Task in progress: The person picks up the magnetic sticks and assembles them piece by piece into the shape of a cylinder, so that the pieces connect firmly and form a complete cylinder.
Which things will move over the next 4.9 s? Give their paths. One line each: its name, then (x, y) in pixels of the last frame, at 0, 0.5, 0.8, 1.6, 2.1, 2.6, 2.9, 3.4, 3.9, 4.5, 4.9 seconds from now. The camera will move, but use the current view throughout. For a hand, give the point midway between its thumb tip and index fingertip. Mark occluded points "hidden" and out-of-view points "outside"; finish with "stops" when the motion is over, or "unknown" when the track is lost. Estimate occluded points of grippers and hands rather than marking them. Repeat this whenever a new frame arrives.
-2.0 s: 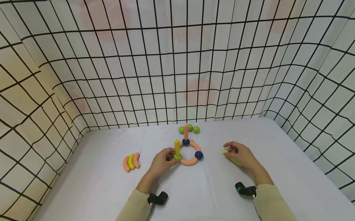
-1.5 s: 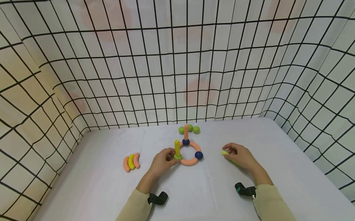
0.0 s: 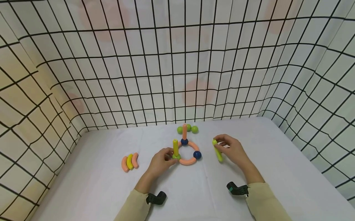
magnetic ring base with upright sticks: (186, 152) (187, 152) (187, 152) (187, 152) (187, 152) (187, 152) (186, 152) (187, 152) (190, 153) (194, 155) (194, 155)
light green straight magnetic stick: (218, 151) (208, 144) (202, 144) (198, 145) (198, 146) (198, 145) (198, 145) (199, 146) (202, 146) (206, 147) (207, 148)
left hand: (179, 156) (179, 156) (180, 155) (179, 156) (180, 155) (180, 156) (179, 156) (180, 155) (180, 156) (180, 152) (182, 140)
right hand: (217, 142) (210, 137) (204, 137) (200, 139) (200, 143) (198, 150) (197, 152) (199, 152) (201, 153) (205, 153) (206, 154)

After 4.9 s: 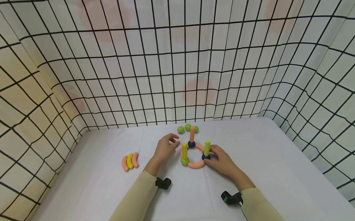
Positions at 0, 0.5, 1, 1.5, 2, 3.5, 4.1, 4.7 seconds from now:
green magnetic ball: (181, 130) (181, 130) (181, 130) (181, 130) (181, 135) (186, 123) (192, 122) (191, 122)
left hand: (182, 140) (182, 127) (185, 128) (185, 131) (185, 135) (189, 122) (195, 122) (195, 122)

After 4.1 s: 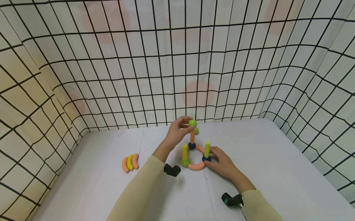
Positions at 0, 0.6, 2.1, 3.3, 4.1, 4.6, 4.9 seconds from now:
left hand: (196, 123) (195, 123) (186, 123) (191, 127) (192, 131) stops

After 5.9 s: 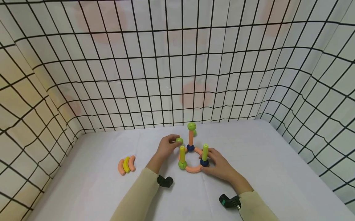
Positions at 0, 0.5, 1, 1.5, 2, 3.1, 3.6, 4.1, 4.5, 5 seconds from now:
left hand: (183, 139) (178, 138) (179, 137) (181, 139) (184, 140) (184, 143) (181, 147) (182, 156) (174, 159) (152, 156)

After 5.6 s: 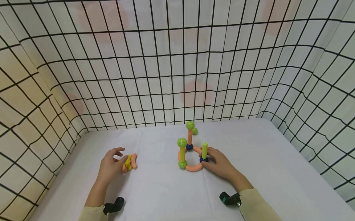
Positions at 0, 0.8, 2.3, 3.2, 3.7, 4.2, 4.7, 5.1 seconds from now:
pink curved magnetic stick: (124, 166) (123, 165) (118, 159) (131, 150) (142, 145) (154, 139) (166, 136) (172, 133)
left hand: (129, 152) (127, 158) (123, 154) (135, 146) (146, 140) (157, 135) (169, 132) (176, 129)

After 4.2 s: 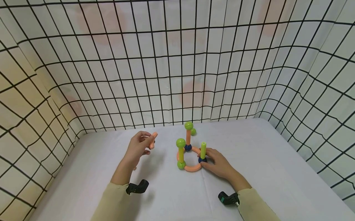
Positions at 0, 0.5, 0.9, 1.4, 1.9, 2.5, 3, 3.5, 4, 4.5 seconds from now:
pink curved magnetic stick: (153, 140) (164, 136) (170, 134) (176, 131) (179, 131) (179, 132) (179, 132) (178, 131) stops
left hand: (156, 136) (168, 132) (175, 129) (180, 127) (183, 127) (184, 129) (181, 129) (175, 137) (176, 155) (180, 160)

